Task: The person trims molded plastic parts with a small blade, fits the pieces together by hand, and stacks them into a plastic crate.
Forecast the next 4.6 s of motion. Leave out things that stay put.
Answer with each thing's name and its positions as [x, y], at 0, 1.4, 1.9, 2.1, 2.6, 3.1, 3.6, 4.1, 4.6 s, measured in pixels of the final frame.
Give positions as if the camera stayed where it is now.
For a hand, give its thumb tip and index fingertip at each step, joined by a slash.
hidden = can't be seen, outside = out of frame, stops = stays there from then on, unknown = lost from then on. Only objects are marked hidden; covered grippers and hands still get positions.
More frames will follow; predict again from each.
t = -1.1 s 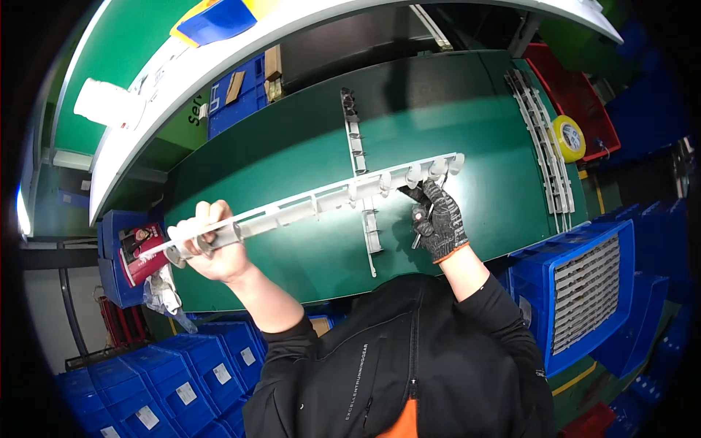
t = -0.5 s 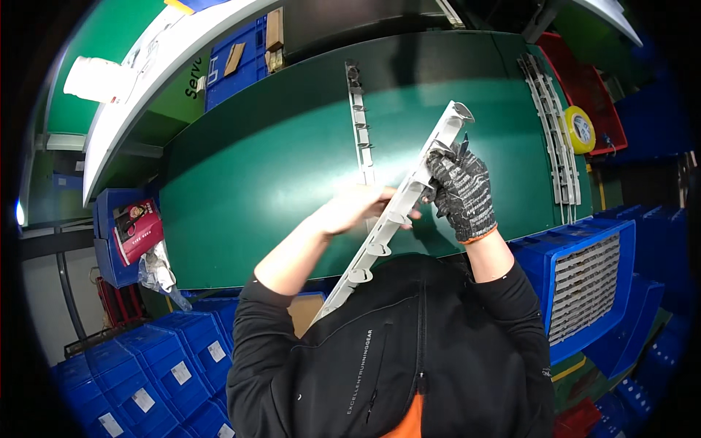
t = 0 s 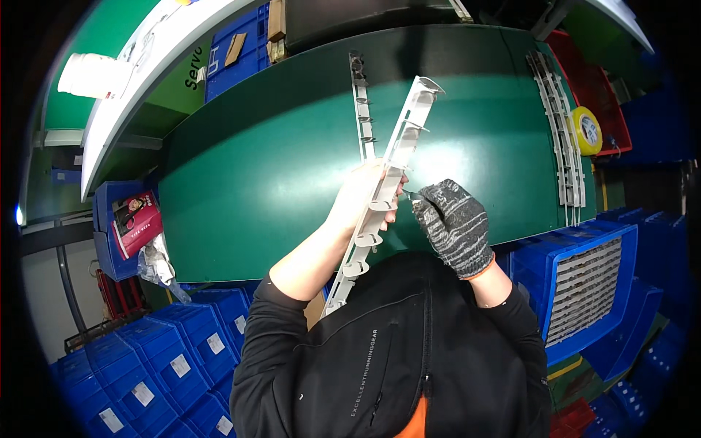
long gray finned plastic part: [375, 210] [394, 194] [403, 203] [455, 175] [451, 115] [450, 118] [442, 126] [429, 140] [427, 152]
long gray finned plastic part: [366, 138] [366, 138] [366, 138] [366, 138] [366, 138] [366, 138] [366, 138] [366, 138] [375, 153]
small trimming blade: [413, 196] [433, 176] [432, 176] [432, 176] [432, 177] [417, 191] [413, 197] [430, 180] [442, 168]
left hand: [386, 166]/[401, 177] [406, 182]/[395, 193] [417, 182]/[421, 190] [366, 194]/[374, 191] [368, 188]/[372, 213] [386, 188]/[395, 203] [398, 195]/[400, 206] [417, 218]/[405, 190] [377, 185]/[378, 174]
right hand: [425, 206]/[424, 199] [444, 185]/[443, 182] [457, 163]/[452, 165] [547, 132]/[540, 131] [442, 186]/[434, 183] [426, 203]/[424, 201] [421, 216]/[418, 216] [426, 188]/[437, 170] [430, 184]/[426, 178]

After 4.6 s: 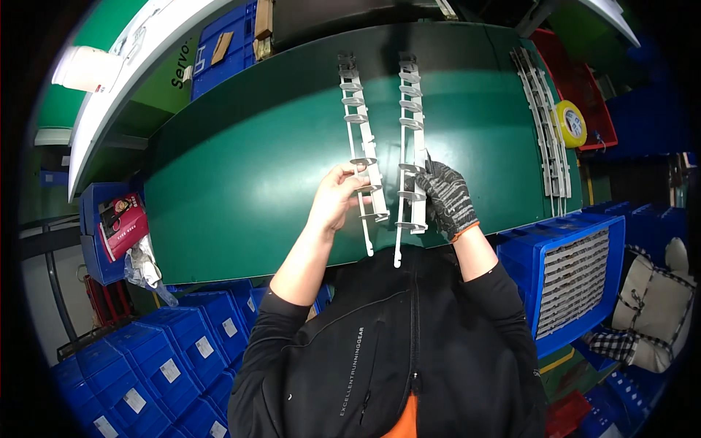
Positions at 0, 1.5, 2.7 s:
long gray finned plastic part: [413, 146] [418, 158] [498, 136]
long gray finned plastic part: [361, 146] [417, 160] [503, 136]
left hand: [364, 178]/[365, 168] [411, 219]/[409, 215] [504, 123]/[484, 114]
right hand: [416, 177]/[412, 172] [427, 216]/[434, 191] [467, 238]/[469, 228]

